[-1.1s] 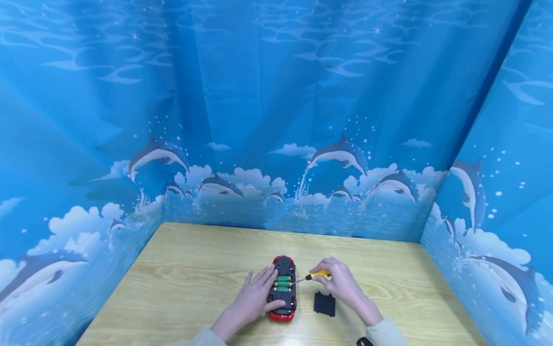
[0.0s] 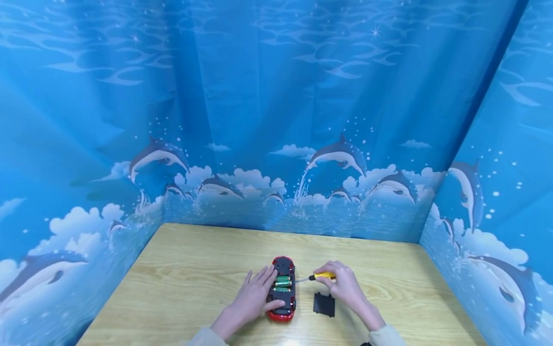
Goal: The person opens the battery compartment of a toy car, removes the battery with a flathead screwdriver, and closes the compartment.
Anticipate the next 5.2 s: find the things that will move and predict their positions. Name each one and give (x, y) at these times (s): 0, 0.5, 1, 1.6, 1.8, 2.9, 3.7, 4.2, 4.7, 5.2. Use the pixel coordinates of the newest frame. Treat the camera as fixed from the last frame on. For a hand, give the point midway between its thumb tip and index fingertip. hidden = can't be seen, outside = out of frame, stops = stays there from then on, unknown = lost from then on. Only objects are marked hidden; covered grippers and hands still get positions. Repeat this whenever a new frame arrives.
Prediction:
yellow-handled screwdriver: (315, 277) (314, 276) (308, 279) (303, 278) (302, 278) (307, 281) (307, 280) (300, 280) (307, 280) (312, 282)
right hand: (315, 277) (313, 276) (306, 280) (302, 279) (302, 280) (305, 282) (306, 281) (300, 279) (305, 280) (311, 281)

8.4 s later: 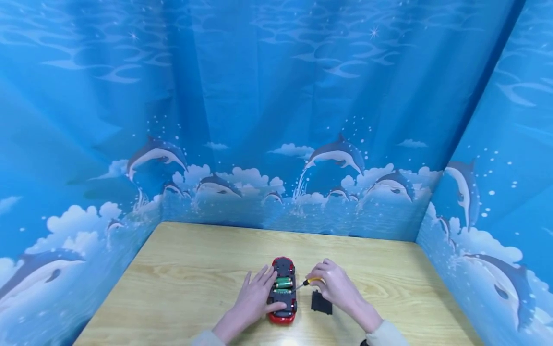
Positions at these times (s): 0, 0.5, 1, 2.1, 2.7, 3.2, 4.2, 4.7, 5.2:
yellow-handled screwdriver: (308, 282) (303, 282) (297, 282) (312, 284) (315, 283) (327, 271) (341, 271) (339, 283) (336, 282)
right hand: (309, 281) (303, 279) (302, 280) (313, 282) (316, 282) (326, 271) (342, 271) (338, 278) (335, 275)

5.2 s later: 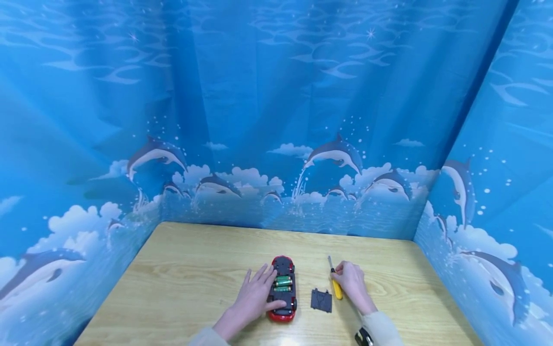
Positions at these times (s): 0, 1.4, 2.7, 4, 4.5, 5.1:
green AA battery: (283, 279) (283, 279) (284, 278) (288, 272) (302, 261) (328, 256)
right hand: (334, 273) (298, 268) (288, 276) (293, 270) (304, 262) (330, 259)

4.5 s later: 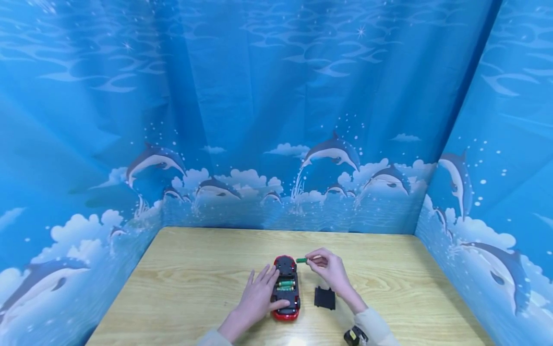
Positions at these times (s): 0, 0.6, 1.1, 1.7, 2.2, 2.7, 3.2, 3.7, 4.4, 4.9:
green AA battery: (303, 259) (329, 254) (347, 258) (346, 263) stops
right hand: (306, 260) (331, 257) (347, 260) (349, 265) (346, 266) (336, 260) (306, 265) (288, 281) stops

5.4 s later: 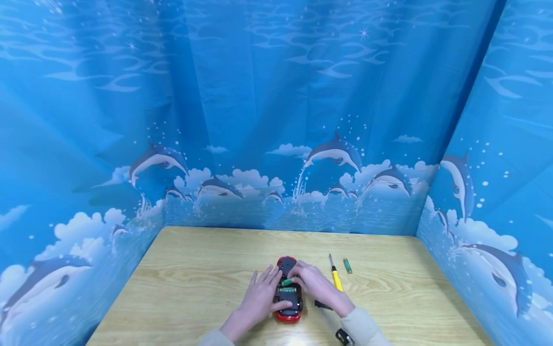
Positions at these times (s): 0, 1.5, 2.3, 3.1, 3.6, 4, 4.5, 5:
green AA battery: (288, 283) (289, 282) (289, 281) (290, 281) (301, 273) (314, 262) (336, 249) (356, 252)
right hand: (289, 280) (294, 282) (295, 284) (285, 281) (298, 271) (309, 262) (333, 246) (351, 251)

